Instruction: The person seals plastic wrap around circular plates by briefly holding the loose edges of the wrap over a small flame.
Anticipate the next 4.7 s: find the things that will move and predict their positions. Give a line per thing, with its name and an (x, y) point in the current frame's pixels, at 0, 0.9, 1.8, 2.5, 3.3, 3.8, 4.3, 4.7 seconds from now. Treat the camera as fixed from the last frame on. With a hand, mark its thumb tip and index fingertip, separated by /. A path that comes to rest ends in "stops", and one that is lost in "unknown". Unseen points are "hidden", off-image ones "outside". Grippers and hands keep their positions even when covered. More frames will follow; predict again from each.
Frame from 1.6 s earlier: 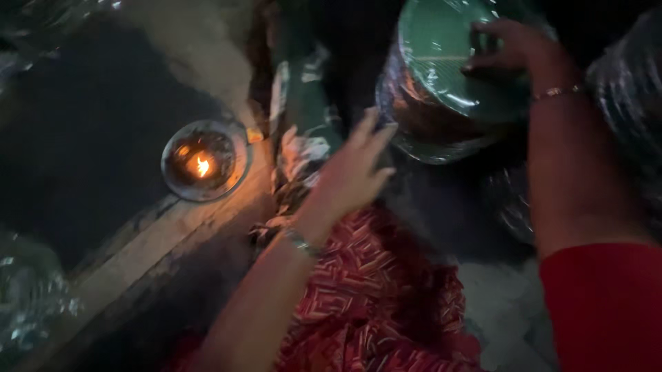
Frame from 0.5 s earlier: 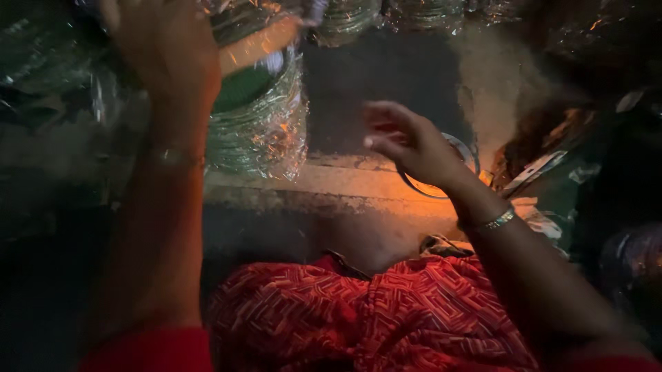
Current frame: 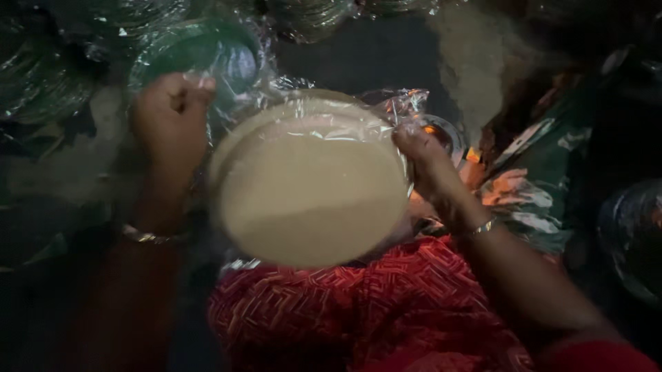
plastic-wrapped pack of green plates: (310, 181) (328, 176) (344, 178) (395, 227) (347, 181) (361, 207) (364, 201) (366, 203)
left hand: (205, 82)/(204, 85) (260, 259)/(261, 258) (303, 212)/(299, 230) (290, 168)/(287, 170) (286, 139)/(287, 139) (324, 142)/(319, 150) (323, 131)/(325, 137) (341, 138)/(341, 146)
right hand: (399, 136)/(390, 136) (413, 243)/(414, 239) (399, 203)/(399, 219) (433, 169)/(422, 159) (403, 158)/(397, 163) (416, 164)/(420, 163) (413, 176)/(414, 163) (346, 156)/(347, 156)

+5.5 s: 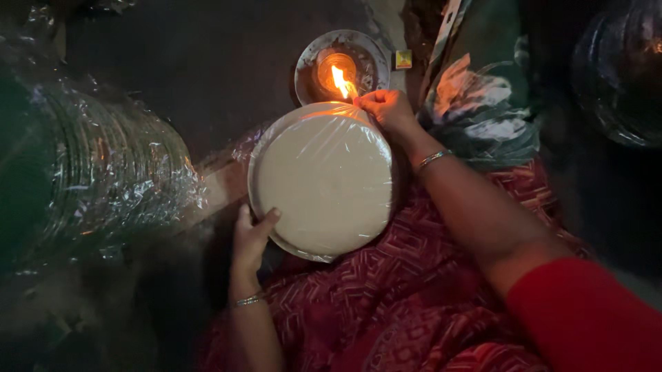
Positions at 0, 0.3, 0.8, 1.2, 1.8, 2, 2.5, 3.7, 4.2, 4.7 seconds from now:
plastic-wrapped pack of green plates: (323, 181) (310, 184) (256, 192) (270, 179) (277, 166) (278, 167) (276, 182) (311, 184) (293, 199) (287, 231)
left hand: (278, 210)/(264, 198) (258, 204)/(245, 195) (291, 253)/(256, 231) (248, 228)/(196, 213) (263, 246)/(264, 254) (264, 248)/(260, 245) (246, 254)/(247, 257) (232, 156)/(236, 164) (199, 162)/(211, 163) (231, 185)/(226, 172)
right hand: (358, 102)/(360, 107) (350, 108)/(354, 111) (330, 159)/(320, 128) (341, 184)/(336, 164) (355, 181)/(352, 185) (361, 172)/(359, 167) (357, 186)/(357, 184) (349, 109)/(352, 105) (332, 145)/(330, 130) (251, 183)/(252, 181)

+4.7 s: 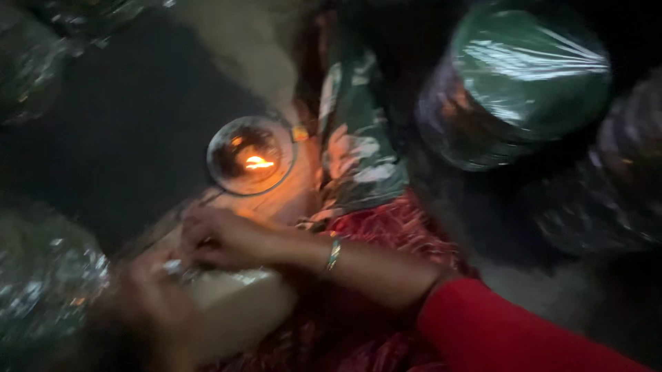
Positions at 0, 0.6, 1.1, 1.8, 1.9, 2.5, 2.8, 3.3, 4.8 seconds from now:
plastic-wrapped pack of green plates: (230, 305) (255, 243) (237, 255) (539, 50) (579, 43) hidden hidden hidden hidden
plastic-wrapped pack of green plates: outside outside outside outside outside outside outside outside (215, 228)
left hand: (162, 267)/(157, 254) (207, 279)/(191, 265) (181, 283)/(157, 270) (428, 121)/(450, 52) (464, 133)/(493, 61) (240, 174)/(193, 145) (74, 279)/outside outside (164, 290)/(157, 305)
right hand: (186, 261)/(186, 259) (278, 164)/(278, 167) (272, 185)/(273, 179) (508, 128)/(522, 116) (541, 109)/(546, 97) (384, 164)/(378, 157) (303, 230)/(281, 226) (199, 276)/(165, 259) (292, 217)/(301, 189)

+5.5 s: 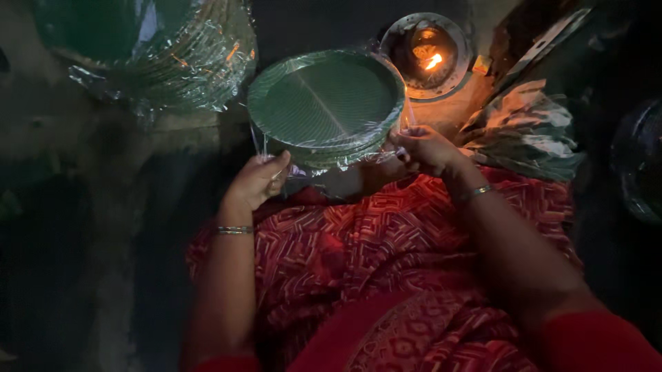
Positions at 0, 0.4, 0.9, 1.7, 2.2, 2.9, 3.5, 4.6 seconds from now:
plastic-wrapped pack of green plates: (326, 105) (340, 140) outside (358, 137) (356, 140) (343, 149) (360, 141) (311, 102)
left hand: (285, 156)/(284, 170) (269, 181)/(269, 182) (245, 80)/(244, 71) (291, 82)/(287, 79) (304, 60)/(301, 66) (322, 71)/(320, 77) (303, 152)/(286, 133) (302, 172)/(264, 119)
right hand: (395, 134)/(393, 144) (435, 154)/(424, 142) (445, 63)/(439, 59) (423, 83)/(418, 81) (426, 82)/(441, 83) (337, 98)/(335, 94) (428, 85)/(424, 89) (370, 124)/(382, 94)

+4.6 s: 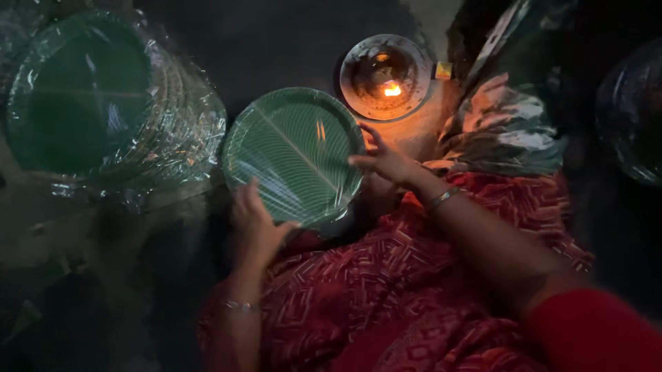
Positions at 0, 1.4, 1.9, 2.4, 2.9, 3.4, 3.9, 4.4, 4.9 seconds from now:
plastic-wrapped pack of green plates: (294, 156) (287, 133) (344, 174) (330, 184) (335, 207) (344, 172) (330, 177) (450, 96) outside
left hand: (302, 222)/(254, 183) (190, 158)/(191, 156) (267, 134)/(268, 142) (241, 138)/(247, 141) (290, 138)/(290, 136) (297, 191)/(285, 181) (275, 182)/(248, 166) (438, 170)/(401, 71) outside
right hand: (354, 159)/(359, 127) (376, 114)/(369, 119) (398, 106)/(398, 103) (377, 133)/(378, 120) (325, 152)/(324, 148) (395, 108)/(390, 108) (393, 130)/(393, 124) (539, 164)/(546, 132) outside

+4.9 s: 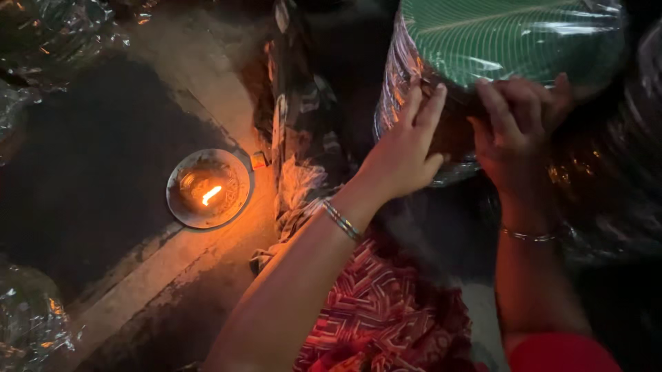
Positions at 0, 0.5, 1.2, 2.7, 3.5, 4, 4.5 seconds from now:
plastic-wrapped pack of green plates: outside outside outside (125, 329) (130, 311) (107, 326) outside
left hand: (442, 159)/(440, 81) (152, 230)/(69, 233) outside outside (141, 332)/(151, 335) (158, 349)/(171, 363) outside
right hand: (473, 111)/(477, 86) (336, 195)/(324, 192) outside (267, 293)/(264, 289) (219, 283)/(234, 267) (233, 254)/(246, 265) (198, 201)/(181, 193)

